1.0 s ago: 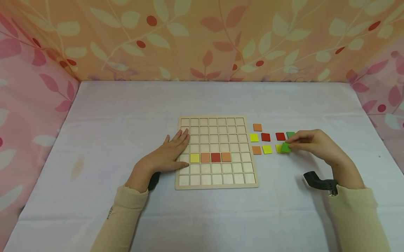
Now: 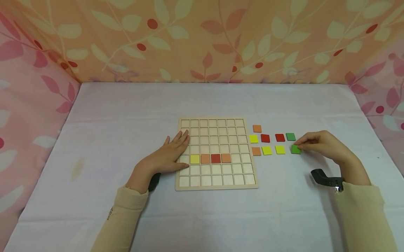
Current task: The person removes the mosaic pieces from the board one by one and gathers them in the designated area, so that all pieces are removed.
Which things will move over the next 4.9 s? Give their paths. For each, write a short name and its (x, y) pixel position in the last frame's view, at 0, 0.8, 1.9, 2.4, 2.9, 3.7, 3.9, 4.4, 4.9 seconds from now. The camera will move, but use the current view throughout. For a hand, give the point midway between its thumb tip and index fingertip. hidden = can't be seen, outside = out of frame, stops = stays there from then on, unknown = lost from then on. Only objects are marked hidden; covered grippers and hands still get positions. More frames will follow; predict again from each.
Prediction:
right hand: (298, 146) (296, 146) (296, 145) (284, 146) (269, 145) (241, 149) (234, 150) (215, 153) (199, 156)

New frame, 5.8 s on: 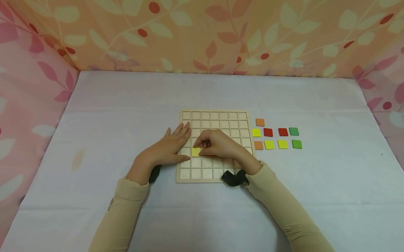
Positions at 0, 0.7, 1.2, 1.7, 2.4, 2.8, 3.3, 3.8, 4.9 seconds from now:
yellow square tile: (196, 152) (196, 152) (197, 152) (199, 151) (212, 152) (220, 152) (231, 153) (242, 158) (258, 159)
right hand: (196, 152) (194, 150) (194, 151) (199, 149) (211, 150) (220, 151) (231, 152) (243, 155) (258, 157)

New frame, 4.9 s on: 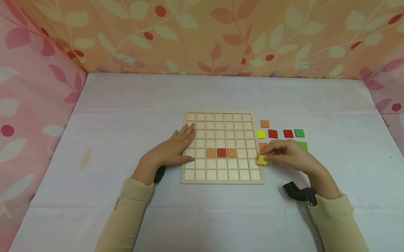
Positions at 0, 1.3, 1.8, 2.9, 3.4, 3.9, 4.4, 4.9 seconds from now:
right hand: (263, 159) (267, 157) (267, 158) (255, 156) (239, 154) (224, 152) (215, 150) (212, 151)

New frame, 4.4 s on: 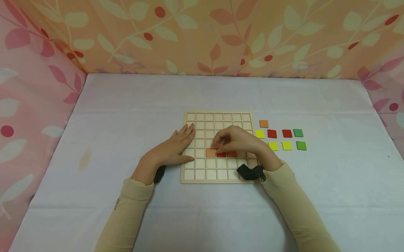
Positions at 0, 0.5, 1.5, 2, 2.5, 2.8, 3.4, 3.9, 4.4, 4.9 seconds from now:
orange square tile: (211, 153) (211, 153) (211, 153) (211, 152) (211, 153) (211, 153) (213, 150) (222, 151) (231, 154) (245, 156)
right hand: (214, 150) (211, 151) (211, 153) (209, 152) (210, 152) (209, 152) (213, 148) (221, 150) (231, 153) (244, 154)

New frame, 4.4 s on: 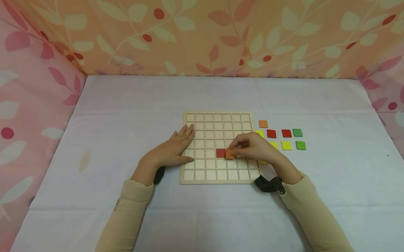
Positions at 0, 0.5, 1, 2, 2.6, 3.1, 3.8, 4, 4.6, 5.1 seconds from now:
orange square tile: (230, 154) (244, 156) (255, 154) (271, 155) (275, 157) stops
right hand: (230, 153) (244, 155) (255, 153) (271, 154) (275, 156) stops

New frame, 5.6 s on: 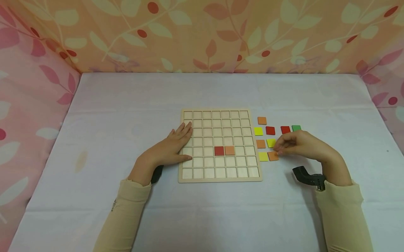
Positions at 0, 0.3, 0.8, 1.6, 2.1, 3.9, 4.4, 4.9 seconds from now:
right hand: (277, 153) (272, 152) (255, 149) (231, 148) (220, 148) stops

